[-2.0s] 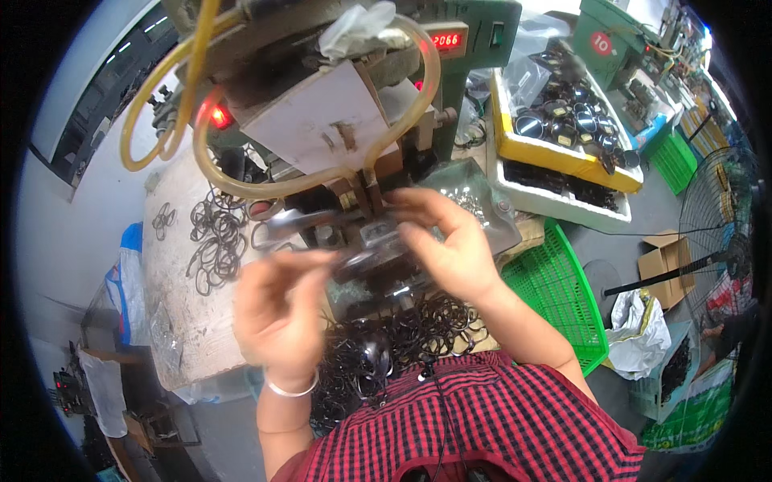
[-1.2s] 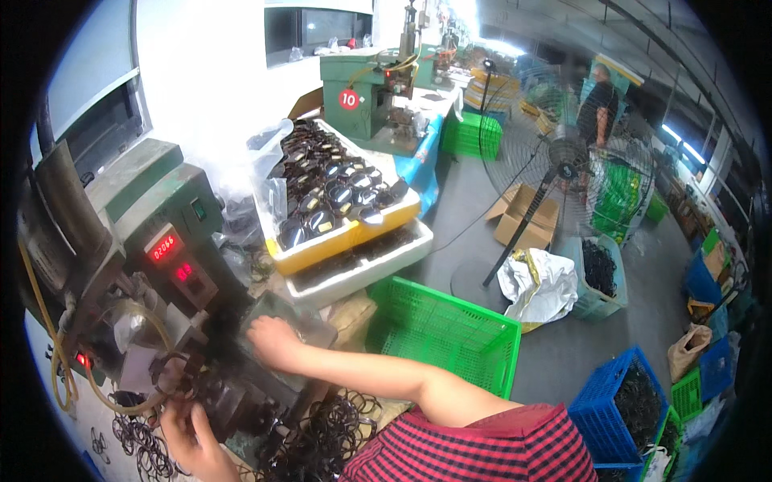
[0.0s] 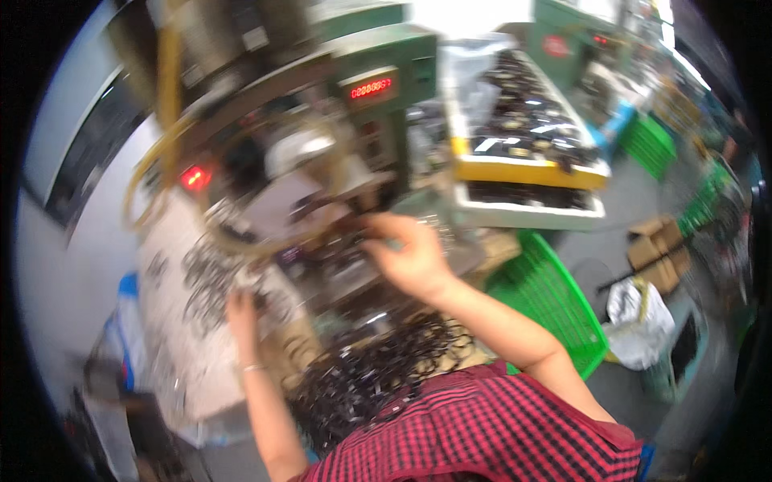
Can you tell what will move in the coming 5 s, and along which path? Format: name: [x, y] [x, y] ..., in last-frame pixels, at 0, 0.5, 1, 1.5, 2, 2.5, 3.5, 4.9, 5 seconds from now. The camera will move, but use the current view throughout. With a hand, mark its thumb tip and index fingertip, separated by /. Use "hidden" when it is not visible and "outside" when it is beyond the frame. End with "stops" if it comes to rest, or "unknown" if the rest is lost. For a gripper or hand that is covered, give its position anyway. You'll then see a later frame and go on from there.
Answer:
dark eyeglass frame: [321, 224] [322, 344] hidden hidden hidden hidden hidden hidden hidden
dark eyeglass frame: [257, 299] [223, 260] [328, 255] [332, 226] [356, 223] [356, 223] hidden hidden hidden
dark eyeglass frame: hidden hidden hidden hidden hidden [245, 274] [218, 301] [346, 223] [346, 223]
left hand: [243, 295]/[246, 298] [211, 288]/[199, 280] [316, 287]/[302, 282] [330, 262]/[317, 258] [229, 266]/[218, 264] [262, 281]/[258, 279] [231, 311]/[219, 302] [211, 289]/[209, 287] [221, 291]/[219, 290]
right hand: [367, 250]/[361, 229] [343, 260]/[344, 219] [427, 235]/[431, 226] [408, 237]/[403, 228] [416, 227]/[417, 224] [439, 243]/[437, 236] [354, 275]/[347, 229] [415, 234]/[413, 223] [421, 234]/[419, 226]

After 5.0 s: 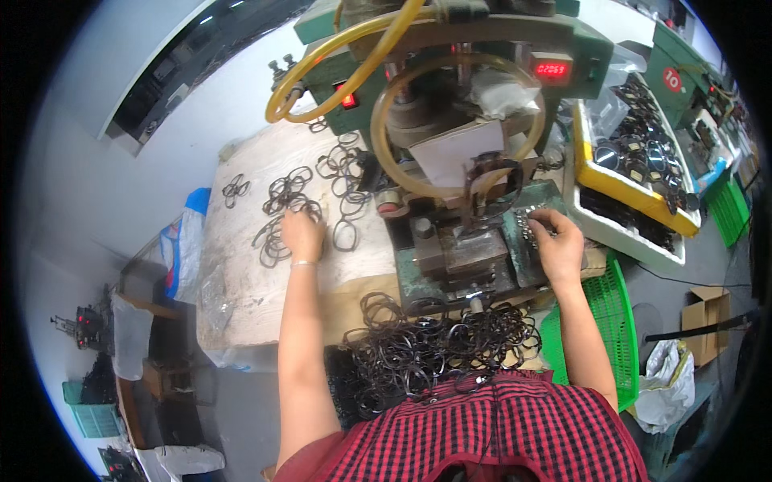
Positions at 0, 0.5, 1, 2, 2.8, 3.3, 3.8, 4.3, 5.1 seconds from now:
dark eyeglass frame: [492, 188] [492, 188] [443, 289] hidden hidden hidden hidden hidden hidden
dark eyeglass frame: [302, 217] [301, 236] [339, 219] [490, 189] [490, 189] [490, 189] hidden hidden hidden
dark eyeglass frame: hidden [356, 222] [356, 222] [356, 222] [352, 245] [356, 233] [358, 256] [480, 190] [488, 191]
left hand: [313, 220]/[310, 219] [315, 236]/[311, 231] [313, 227]/[308, 220] [439, 247]/[431, 232] [346, 233]/[340, 234] [343, 227]/[339, 227] [341, 261]/[329, 247] [472, 217]/[457, 208] [369, 193]/[362, 183]
right hand: [538, 226]/[537, 218] [532, 238]/[528, 225] [480, 224]/[485, 189] [522, 215]/[525, 208] [565, 246]/[566, 239] [492, 223]/[497, 198] [485, 236]/[488, 204] [540, 230]/[544, 225] [542, 225]/[542, 214]

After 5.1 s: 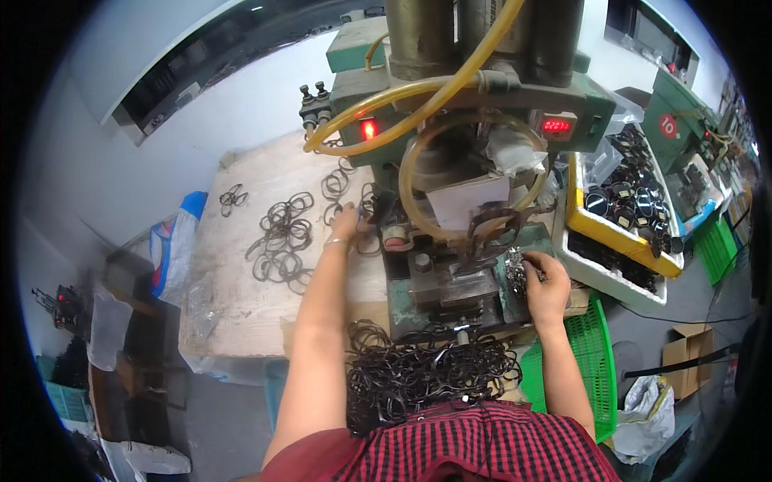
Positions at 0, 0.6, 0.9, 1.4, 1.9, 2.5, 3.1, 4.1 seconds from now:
dark eyeglass frame: [492, 234] [492, 234] [447, 314] hidden hidden hidden hidden hidden
dark eyeglass frame: [350, 217] [339, 270] [331, 251] [482, 232] [482, 231] [482, 231] [482, 231] hidden
dark eyeglass frame: hidden hidden hidden hidden hidden hidden [342, 202] [472, 226]
left hand: [367, 219]/[361, 208] [336, 257]/[337, 260] [313, 252]/[307, 246] [470, 264]/[463, 256] [416, 285]/[409, 266] [340, 196]/[327, 190] [355, 205]/[349, 199] [469, 260]/[461, 251]
right hand: [532, 266]/[533, 256] [487, 262]/[492, 237] [473, 260]/[483, 230] [523, 273]/[530, 261] [530, 253]/[533, 250] [522, 265]/[522, 258] [486, 261]/[494, 237] [526, 263]/[534, 259]

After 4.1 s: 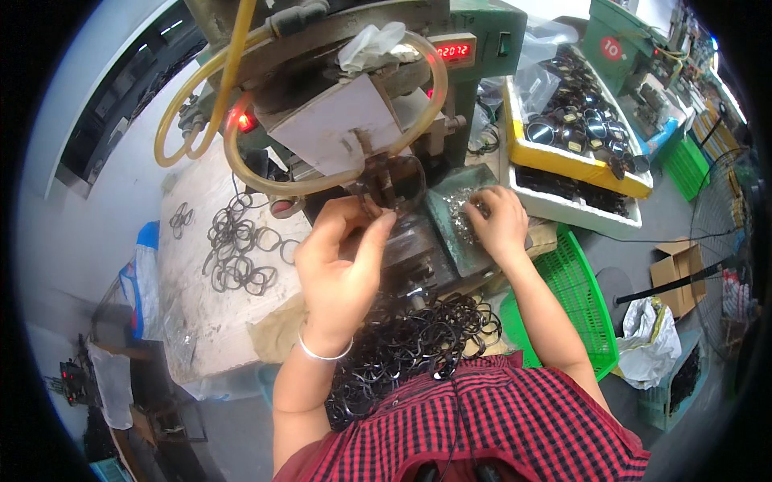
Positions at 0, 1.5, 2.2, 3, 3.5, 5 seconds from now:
dark eyeglass frame: [280, 246] [281, 247] [356, 226] [394, 184] [409, 178] [373, 203]
left hand: [384, 225]/[371, 218] [284, 235]/[272, 237] [352, 260]/[333, 236] [386, 224]/[372, 211] [396, 218]/[384, 208] [275, 246]/[270, 245]
right hand: [472, 210]/[480, 203] [422, 215]/[419, 201] [436, 226]/[431, 200] [478, 234]/[481, 229] [471, 212]/[473, 205] [408, 220]/[412, 192]

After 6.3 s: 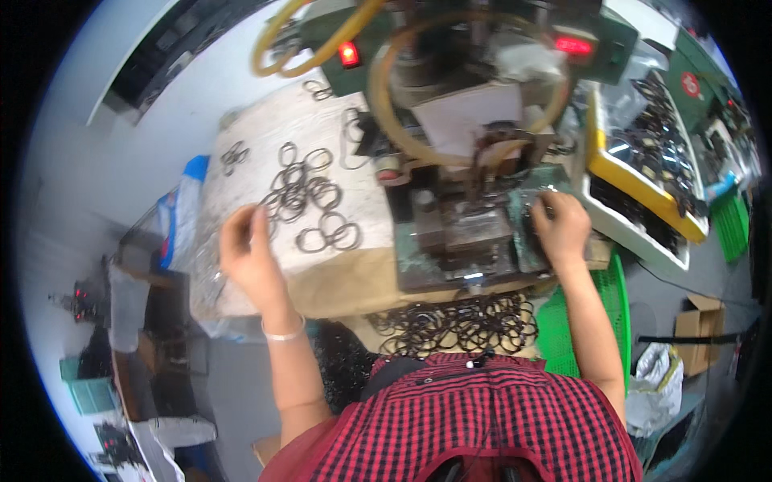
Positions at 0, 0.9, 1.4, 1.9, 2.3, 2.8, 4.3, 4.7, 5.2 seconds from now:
dark eyeglass frame: [328, 239] [341, 214] [337, 150] [490, 167] [497, 161] [497, 161] hidden hidden hidden
dark eyeglass frame: hidden hidden hidden hidden hidden [299, 185] [463, 185] [484, 161] [488, 164]
left hand: [264, 218]/[261, 213] [334, 214]/[334, 211] [324, 184]/[316, 166] [469, 201]/[459, 194] [430, 219]/[421, 206] [297, 187]/[304, 186] [452, 216]/[443, 202] [474, 195]/[463, 184] [262, 214]/[259, 208]
right hand: [535, 203]/[539, 200] [499, 203]/[500, 180] [480, 204]/[486, 171] [538, 214]/[544, 200] [545, 196]/[546, 193] [550, 194]/[551, 187] [547, 216]/[553, 207] [528, 192]/[532, 191] [564, 203]/[564, 196]

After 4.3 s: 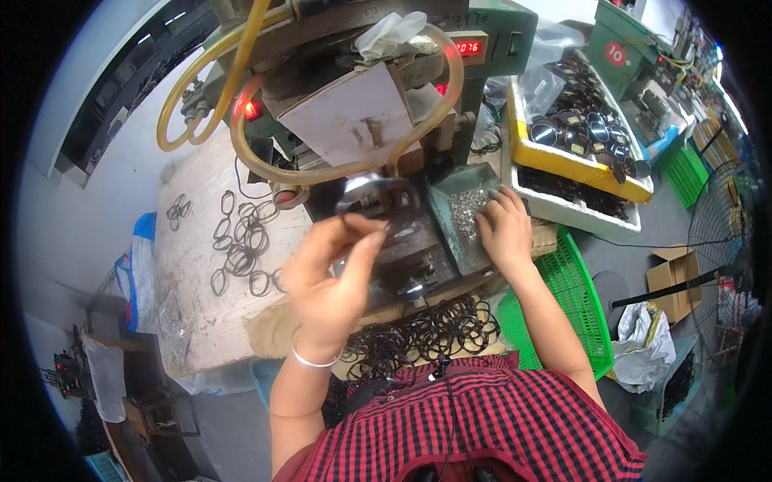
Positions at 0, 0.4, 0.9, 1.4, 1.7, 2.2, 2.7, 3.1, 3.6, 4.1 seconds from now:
dark eyeglass frame: [379, 207] [397, 179] [401, 181] [401, 181] [401, 181] [374, 309] hidden hidden hidden hidden
dark eyeglass frame: [270, 282] [270, 282] [270, 282] [259, 277] [266, 247] [263, 195] [248, 251] [290, 178] [259, 199] [374, 209]
left hand: [374, 238]/[363, 226] [393, 214]/[381, 205] [209, 261]/[206, 256] [266, 263]/[260, 260] [264, 242]/[261, 243] [250, 224]/[235, 211] [262, 275]/[228, 270] [287, 204]/[260, 197] [257, 227]/[247, 219] [367, 246]/[351, 234]
right hand: [483, 216]/[488, 207] [461, 197]/[465, 195] [498, 201]/[498, 193] [502, 215]/[501, 207] [435, 217]/[431, 198] [400, 217]/[408, 184] [470, 212]/[475, 199] [475, 194]/[478, 190] [398, 218]/[406, 189] [450, 220]/[450, 192]

